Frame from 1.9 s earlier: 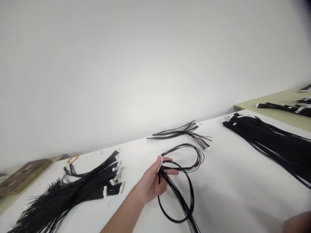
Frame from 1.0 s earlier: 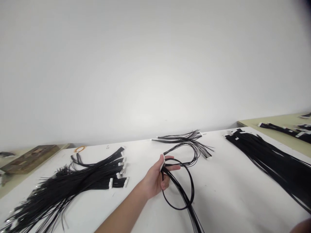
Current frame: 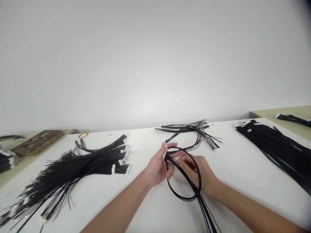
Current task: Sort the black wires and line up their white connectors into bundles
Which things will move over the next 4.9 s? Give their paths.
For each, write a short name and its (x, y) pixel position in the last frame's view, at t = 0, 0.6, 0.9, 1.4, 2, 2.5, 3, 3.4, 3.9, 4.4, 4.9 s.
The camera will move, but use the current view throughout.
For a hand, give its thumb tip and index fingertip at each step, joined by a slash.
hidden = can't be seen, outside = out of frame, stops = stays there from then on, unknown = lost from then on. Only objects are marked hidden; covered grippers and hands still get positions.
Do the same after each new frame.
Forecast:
black wire harness with white connectors: (182, 170) (183, 169) (184, 170) (185, 171) (187, 174) (188, 176) (190, 183) (189, 183) (185, 173) (182, 167) (186, 172)
left hand: (164, 142)/(176, 145) (165, 142)/(177, 145) (166, 143)/(177, 147) (167, 143)/(179, 148) (169, 145)/(182, 152) (172, 147)/(184, 154) (176, 151)/(187, 160) (176, 152)/(187, 159) (169, 144)/(179, 150) (165, 142)/(174, 144) (168, 143)/(180, 147)
right hand: (179, 160)/(183, 169) (203, 153)/(201, 155) (226, 123)/(221, 122) (205, 140)/(202, 138) (195, 151)/(191, 152) (194, 150)/(193, 153) (192, 155)/(188, 157) (192, 154)/(188, 158) (194, 151)/(191, 144) (183, 164)/(184, 167) (183, 163)/(184, 168)

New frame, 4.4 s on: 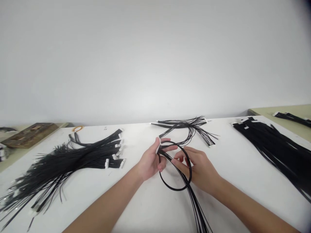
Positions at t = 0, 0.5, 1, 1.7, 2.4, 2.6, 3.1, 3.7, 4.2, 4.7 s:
black wire harness with white connectors: (175, 163) (179, 168) (178, 166) (178, 166) (179, 168) (179, 170) (180, 171) (179, 171) (182, 179) (181, 180)
left hand: (159, 137)/(169, 140) (162, 139)/(174, 143) (162, 139)/(173, 143) (161, 139)/(171, 143) (162, 139)/(175, 146) (163, 140)/(175, 147) (164, 140)/(177, 148) (163, 141)/(177, 149) (170, 146)/(181, 158) (171, 147)/(182, 160)
right hand: (176, 160)/(177, 163) (177, 160)/(178, 165) (185, 145)/(187, 152) (233, 117)/(217, 122) (190, 143)/(189, 154) (188, 142)/(191, 156) (186, 144)/(195, 163) (187, 148)/(194, 158) (185, 152)/(185, 155) (187, 153)/(184, 157)

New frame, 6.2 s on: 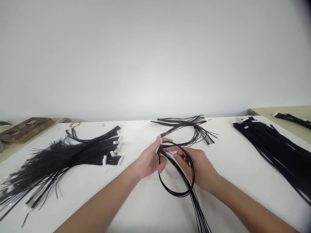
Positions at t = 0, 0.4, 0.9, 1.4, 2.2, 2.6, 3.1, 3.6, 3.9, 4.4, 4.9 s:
black wire harness with white connectors: (177, 166) (176, 163) (177, 164) (177, 165) (177, 166) (178, 169) (180, 178) (180, 179) (179, 179) (175, 164) (176, 164)
left hand: (160, 136)/(170, 141) (159, 135)/(169, 140) (160, 136)/(171, 141) (160, 136)/(172, 142) (162, 137)/(173, 144) (164, 139)/(177, 148) (171, 146)/(181, 158) (172, 147)/(182, 159) (171, 147)/(181, 160) (159, 136)/(171, 141) (159, 136)/(171, 140)
right hand: (176, 156)/(179, 163) (183, 158)/(180, 152) (225, 124)/(219, 121) (209, 130)/(205, 124) (193, 144)/(193, 147) (195, 145)/(192, 148) (187, 152)/(184, 157) (186, 153)/(184, 157) (185, 153)/(183, 156) (188, 148)/(188, 146) (176, 163)/(176, 165)

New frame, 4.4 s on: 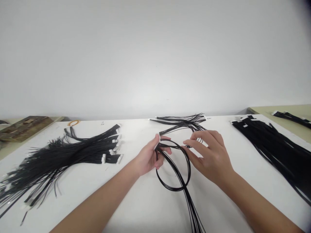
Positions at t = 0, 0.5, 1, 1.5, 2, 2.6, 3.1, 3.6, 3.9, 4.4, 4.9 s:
black wire harness with white connectors: (174, 162) (175, 162) (178, 166) (178, 166) (179, 167) (178, 165) (177, 165) (177, 164) (178, 164) (178, 165) (180, 168)
left hand: (158, 134)/(170, 139) (158, 135)/(170, 138) (160, 136)/(173, 140) (161, 136)/(174, 141) (161, 137)/(175, 141) (161, 136)/(173, 140) (161, 136)/(173, 142) (161, 135)/(172, 141) (161, 136)/(173, 141) (162, 136)/(174, 142) (164, 139)/(178, 146)
right hand: (187, 146)/(187, 145) (175, 161)/(175, 163) (175, 159)/(173, 164) (174, 160)/(170, 160) (175, 159)/(171, 160) (197, 138)/(195, 139) (227, 116)/(223, 118) (193, 136)/(201, 144) (191, 140)/(201, 150) (189, 142)/(201, 151) (190, 140)/(193, 146)

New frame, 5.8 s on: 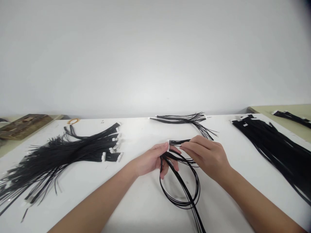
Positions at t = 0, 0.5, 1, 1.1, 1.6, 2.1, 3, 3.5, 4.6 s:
black wire harness with white connectors: (180, 175) (179, 176) (179, 176) (179, 176) (172, 154) (175, 164) (177, 162) (177, 162) (178, 165)
left hand: (168, 142)/(180, 154) (169, 143)/(179, 156) (168, 143)/(179, 157) (168, 143)/(179, 156) (153, 130)/(163, 132) (158, 135)/(169, 139) (159, 133)/(171, 137) (160, 134)/(171, 138) (162, 135)/(175, 142)
right hand: (188, 147)/(183, 148) (189, 147)/(182, 150) (188, 148)/(182, 150) (187, 148)/(182, 150) (192, 141)/(191, 142) (180, 156)/(171, 155) (219, 120)/(214, 123) (223, 118)/(217, 116) (193, 139)/(192, 141)

